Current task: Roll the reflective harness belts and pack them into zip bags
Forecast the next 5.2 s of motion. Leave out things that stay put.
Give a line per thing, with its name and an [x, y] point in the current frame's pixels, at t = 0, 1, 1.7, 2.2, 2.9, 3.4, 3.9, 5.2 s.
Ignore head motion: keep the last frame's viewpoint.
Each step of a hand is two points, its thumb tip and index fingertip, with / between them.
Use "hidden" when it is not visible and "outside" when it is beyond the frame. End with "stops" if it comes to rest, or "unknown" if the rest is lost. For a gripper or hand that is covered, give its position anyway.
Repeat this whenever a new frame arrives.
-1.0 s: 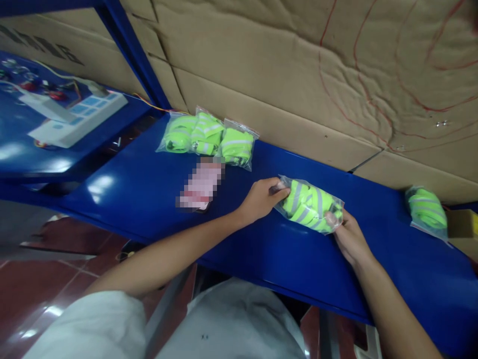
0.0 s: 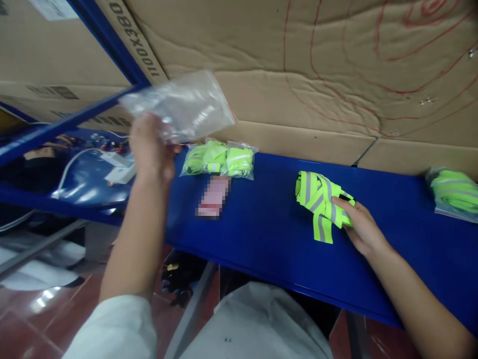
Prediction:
neon green reflective harness belt: [323, 199] [329, 193] [308, 191] [310, 197] [318, 194] [319, 189] [315, 187] [316, 196]
clear plastic zip bag: [181, 108] [227, 146] stops
left hand: [147, 111]/[157, 118] [316, 230]/[321, 217] [306, 209]/[297, 190] [310, 225]/[304, 198] [279, 204]/[292, 212] [288, 200]/[292, 187] [290, 203]/[295, 202] [296, 212]/[293, 208]
right hand: [329, 199]/[328, 195] [334, 199]/[342, 191] [315, 217]/[307, 208] [319, 205]/[315, 200] [351, 192]/[360, 178] [304, 217]/[301, 202] [309, 210]/[310, 197] [308, 214]/[308, 205]

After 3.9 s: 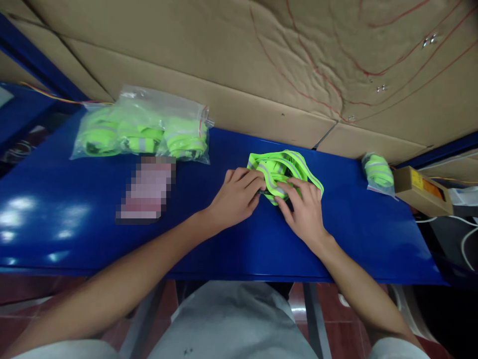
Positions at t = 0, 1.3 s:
neon green reflective harness belt: [284, 174] [284, 183]
left hand: [257, 192]/[263, 191] [263, 202]/[260, 197]
right hand: [277, 199]/[278, 184] [277, 204]/[276, 193]

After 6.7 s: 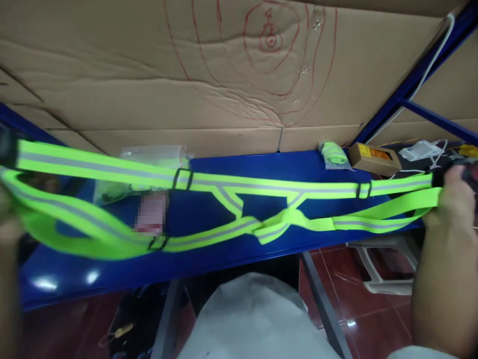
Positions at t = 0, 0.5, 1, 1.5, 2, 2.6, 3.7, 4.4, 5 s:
neon green reflective harness belt: [258, 207] [263, 182] [269, 183] [270, 195] [260, 193] [257, 188] [267, 193] [265, 195] [269, 190]
right hand: [447, 167]/[433, 168] [347, 168]/[358, 166] [278, 190]/[273, 178] [282, 216]/[278, 189] [268, 199]/[264, 182] [268, 184]/[259, 181] [298, 194]/[297, 186] [295, 193]/[292, 189] [288, 185]/[293, 183]

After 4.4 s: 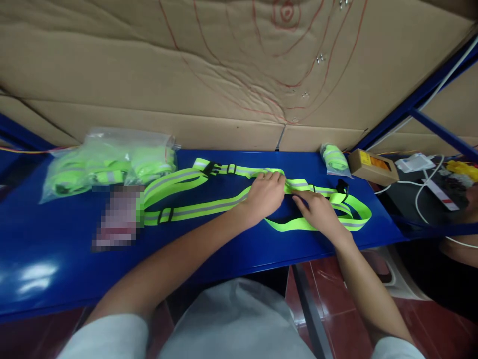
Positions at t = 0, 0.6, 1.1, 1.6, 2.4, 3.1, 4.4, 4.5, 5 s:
neon green reflective harness belt: [261, 197] [266, 193] [263, 201] [265, 197] [268, 213] [269, 219] [264, 210] [264, 211] [263, 216]
left hand: [281, 194]/[281, 185] [264, 196]/[270, 192] [269, 196]/[269, 199] [267, 208]/[272, 209] [278, 239]/[277, 225] [187, 179]/[186, 179] [297, 250]/[299, 229] [302, 255]/[300, 230] [285, 273]/[292, 268]
right hand: [294, 198]/[291, 192] [288, 188]/[293, 187] [297, 181]/[289, 185] [318, 170]/[307, 176] [311, 187]/[316, 195] [262, 162]/[255, 156] [324, 191]/[323, 187] [330, 193]/[328, 188] [344, 194]/[342, 195]

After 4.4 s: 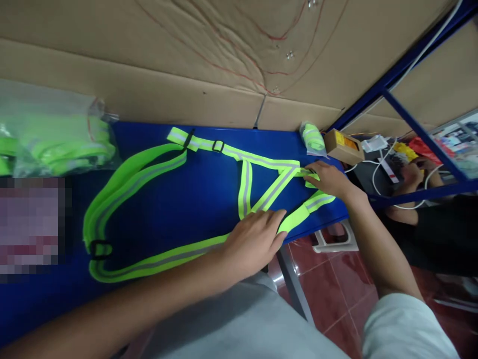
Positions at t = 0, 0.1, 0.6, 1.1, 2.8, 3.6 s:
neon green reflective harness belt: [245, 197] [244, 198] [244, 204] [244, 205] [230, 204] [242, 199]
left hand: [283, 237]/[284, 215] [287, 239]/[284, 215] [271, 260]/[277, 253] [260, 260]/[277, 243] [253, 283]/[265, 237] [217, 233]/[238, 212]
right hand: [305, 174]/[303, 169] [311, 176]/[308, 170] [321, 176]/[319, 177] [321, 193]/[319, 178] [342, 185]/[345, 177] [279, 250]/[268, 250]

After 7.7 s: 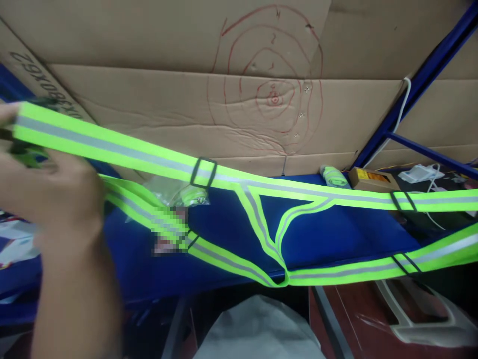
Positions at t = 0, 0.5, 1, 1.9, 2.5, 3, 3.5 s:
neon green reflective harness belt: hidden hidden [253, 223] [252, 196] [248, 191] [238, 188] [245, 186]

